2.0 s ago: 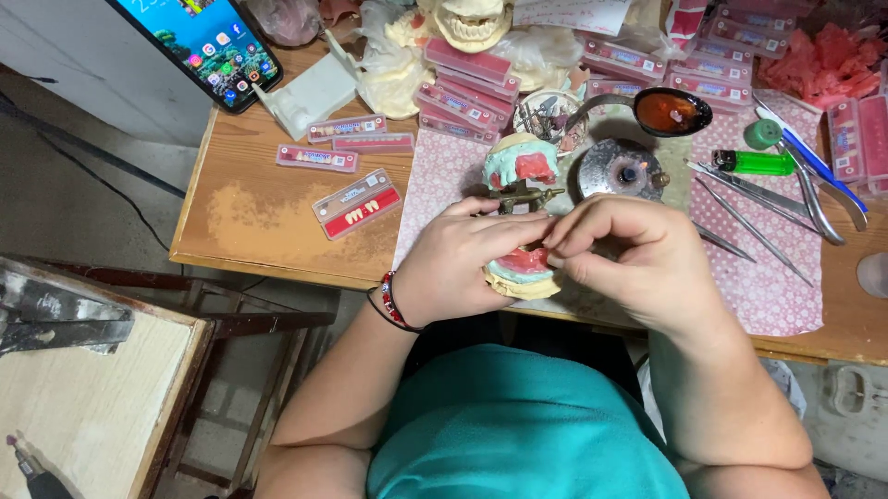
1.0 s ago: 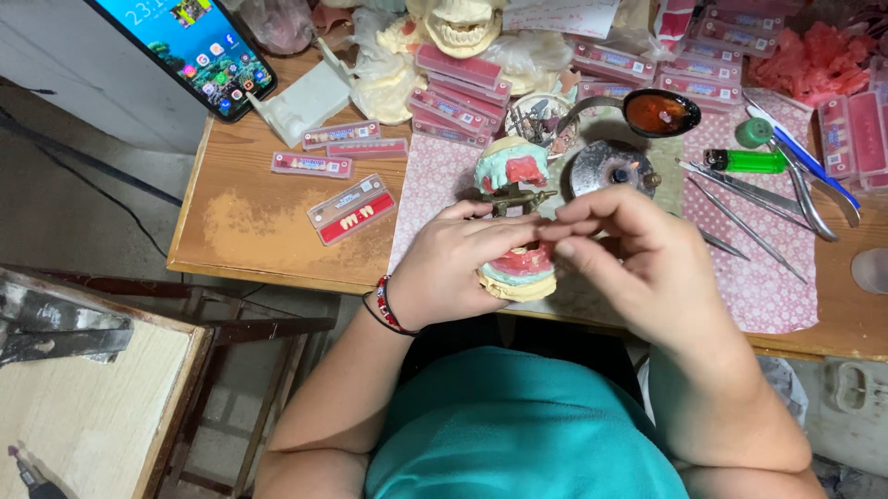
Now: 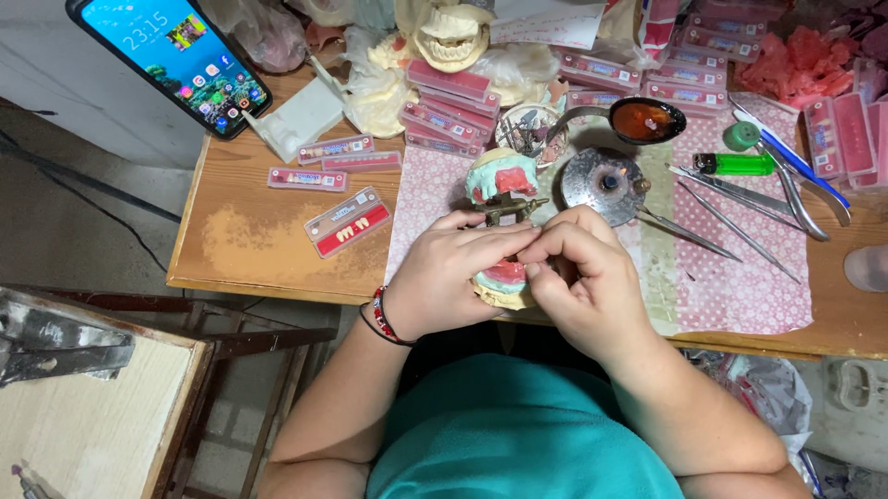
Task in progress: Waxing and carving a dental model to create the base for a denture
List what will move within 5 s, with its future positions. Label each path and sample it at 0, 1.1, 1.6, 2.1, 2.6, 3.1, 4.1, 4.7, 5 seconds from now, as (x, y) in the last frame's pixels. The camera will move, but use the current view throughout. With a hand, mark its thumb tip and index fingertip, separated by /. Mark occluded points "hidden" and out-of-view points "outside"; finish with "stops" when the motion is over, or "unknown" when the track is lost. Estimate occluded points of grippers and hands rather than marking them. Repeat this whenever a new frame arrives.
metal wax carving tool: (688, 234) (688, 234) (688, 234) (688, 234) (688, 234) (699, 237) (714, 221) (707, 229) (652, 322)
left hand: (520, 296)/(537, 234) (525, 296)/(538, 235) (521, 298)/(538, 237) (522, 298)/(536, 237) (520, 296)/(539, 237) (516, 292)/(539, 228) (516, 293)/(541, 241) (538, 307)/(546, 240) (529, 303)/(542, 243)
right hand: (531, 264)/(527, 258) (534, 269)/(529, 258) (523, 271)/(522, 262) (523, 270)/(522, 261) (572, 263)/(571, 213) (704, 254)/(722, 238) (720, 214)/(684, 207) (706, 227)/(674, 193) (572, 307)/(610, 307)

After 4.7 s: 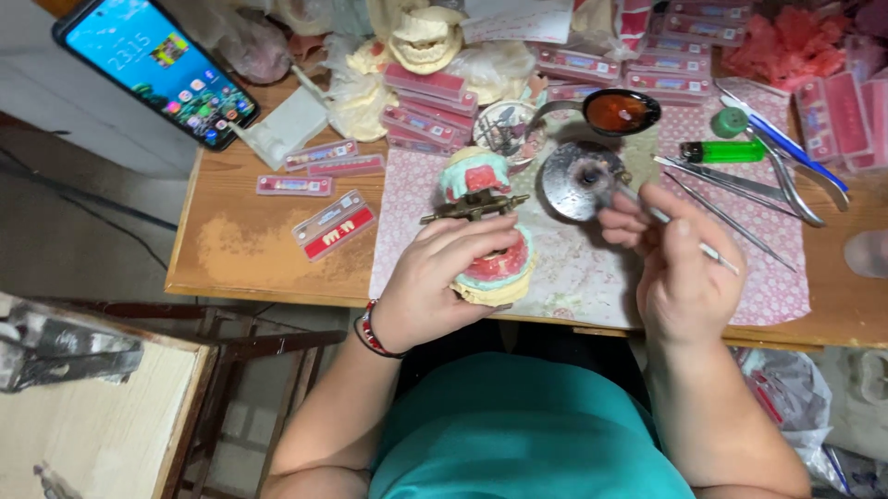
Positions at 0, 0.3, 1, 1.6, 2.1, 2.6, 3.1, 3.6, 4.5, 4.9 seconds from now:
metal wax carving tool: (666, 220) (607, 314) (607, 305) (596, 315) (578, 322) (569, 334) (571, 329) (607, 297) (580, 279) (771, 187)
left hand: (514, 304)/(517, 237) (506, 300)/(514, 240) (509, 297)/(515, 242) (511, 297)/(517, 242) (509, 295)/(518, 241) (508, 295)/(518, 241) (508, 296)/(517, 242) (505, 299)/(515, 240) (503, 302)/(495, 236) (490, 299)/(489, 246)
right hand: (679, 218)/(649, 185) (546, 302)/(583, 302) (541, 290)/(574, 298) (527, 296)/(560, 306) (524, 292)/(552, 307) (528, 299)/(548, 313) (527, 293)/(552, 308) (561, 272)/(586, 283) (529, 256)/(565, 257) (696, 150)/(764, 148)

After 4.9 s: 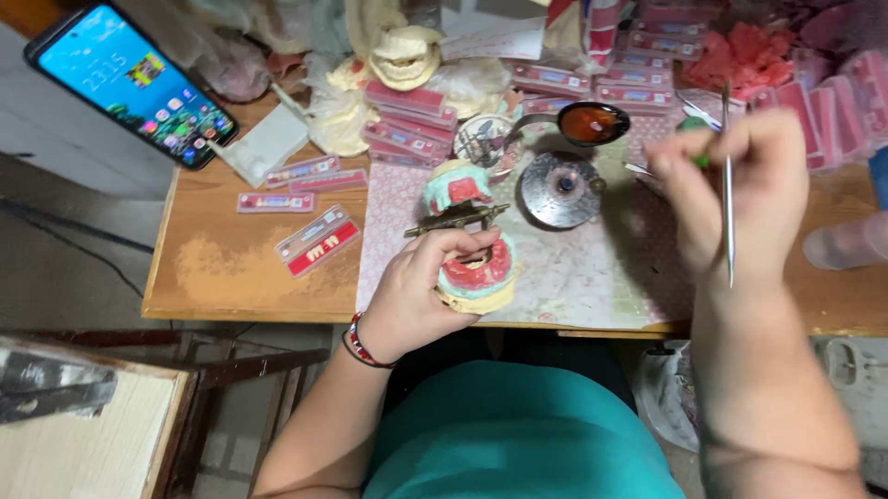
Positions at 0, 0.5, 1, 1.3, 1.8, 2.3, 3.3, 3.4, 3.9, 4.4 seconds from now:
metal wax carving tool: (727, 187) (687, 125) (725, 91) (722, 104) (691, 107) (730, 99) (736, 102) (735, 105) (749, 109) (703, 80)
right hand: (659, 155)/(719, 152) (626, 94)/(663, 86) (669, 71)/(658, 37) (690, 88)/(680, 95) (703, 81)/(679, 99) (740, 69)/(697, 92) (727, 78)/(686, 94) (728, 80)/(685, 95) (764, 79)/(700, 76) (642, 94)/(684, 65)

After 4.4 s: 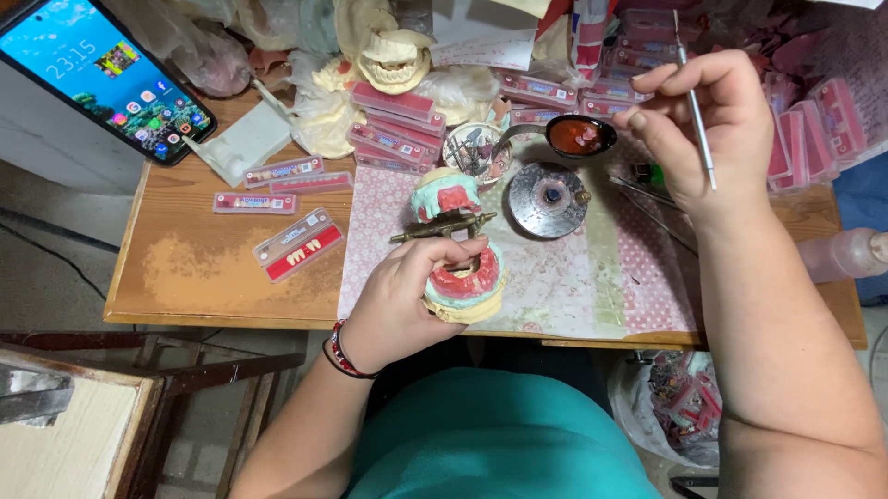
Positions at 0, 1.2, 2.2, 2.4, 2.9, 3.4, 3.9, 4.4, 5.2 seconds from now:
metal wax carving tool: (694, 104) (667, 172) (650, 248) (581, 298) (560, 332) (569, 331) (656, 180) (611, 291) (560, 336)
left hand: (465, 310)/(461, 263) (459, 309)/(492, 249) (467, 307)/(480, 238) stops
right hand: (635, 114)/(676, 89) (686, 155)/(648, 153) (660, 235)/(631, 233) (596, 299)/(574, 290) (563, 339)/(544, 320) (567, 338)/(549, 319) (669, 170)/(650, 168) (620, 295)/(596, 280) (561, 349)/(542, 324)

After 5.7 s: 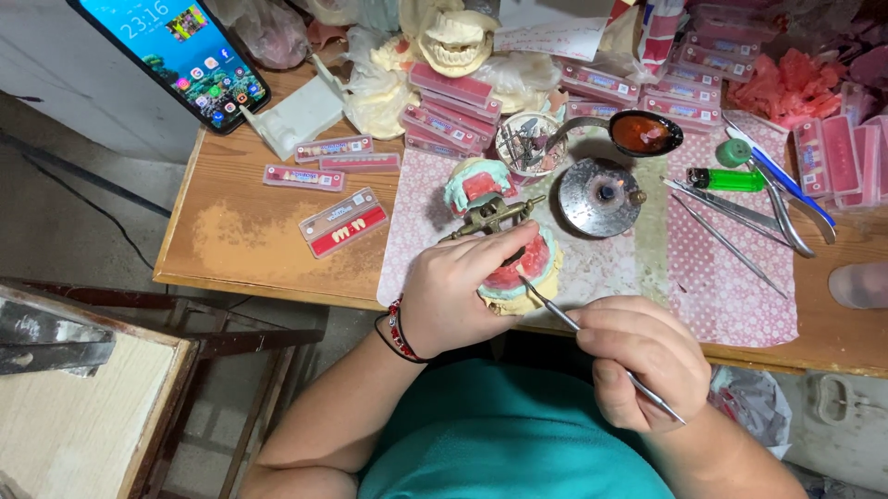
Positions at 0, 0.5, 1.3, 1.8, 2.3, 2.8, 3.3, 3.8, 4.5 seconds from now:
metal wax carving tool: (602, 348) (648, 345) (736, 221) (627, 302) (627, 310) (639, 302) (647, 279) (643, 283) (746, 216)
left hand: (541, 297)/(534, 228) (511, 296)/(534, 231) (521, 294)/(536, 217) (526, 294)/(536, 215) (530, 294)/(536, 218) (525, 299)/(537, 220) (519, 297)/(538, 223) (518, 299)/(537, 224) (506, 299)/(538, 230)
right hand: (606, 366)/(585, 339) (645, 354)/(613, 334) (756, 213)/(719, 209) (644, 315)/(619, 297) (639, 323)/(612, 304) (653, 314)/(629, 295) (660, 280)/(637, 274) (655, 282)/(630, 280) (757, 205)/(724, 198)

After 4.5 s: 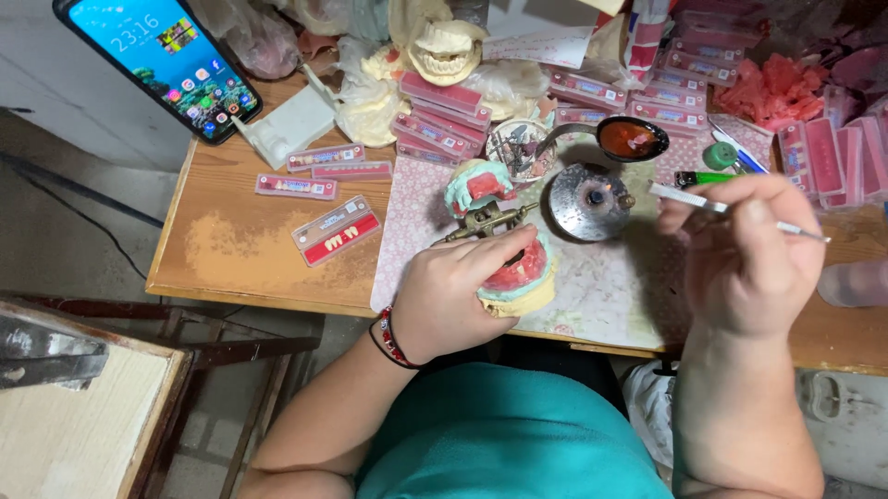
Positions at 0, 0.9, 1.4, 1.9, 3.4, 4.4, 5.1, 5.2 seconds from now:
dental casts on brass articulator: (506, 248) (503, 252) (503, 251) (473, 263) (473, 263) (473, 263) (494, 258) (495, 260)
metal wax carving tool: (735, 213) (731, 232) (660, 241) (654, 253) stops
small white denture tooth: (347, 234) (347, 234) (347, 234) (347, 234) hidden (533, 261) hidden hidden
left hand: (503, 301)/(532, 232) (486, 300)/(525, 246) (484, 302)/(517, 238) (398, 276)/(390, 251) (346, 241)/(340, 237) (525, 272)/(524, 267) (506, 318)/(487, 256) (519, 350)/(506, 248)
right hand: (746, 203)/(715, 197) (715, 284)/(727, 210) (665, 249)/(662, 244) (743, 254)/(730, 296) (683, 257)/(675, 274) (532, 278)/(542, 260) (556, 263)/(561, 250) (545, 273)/(548, 260)

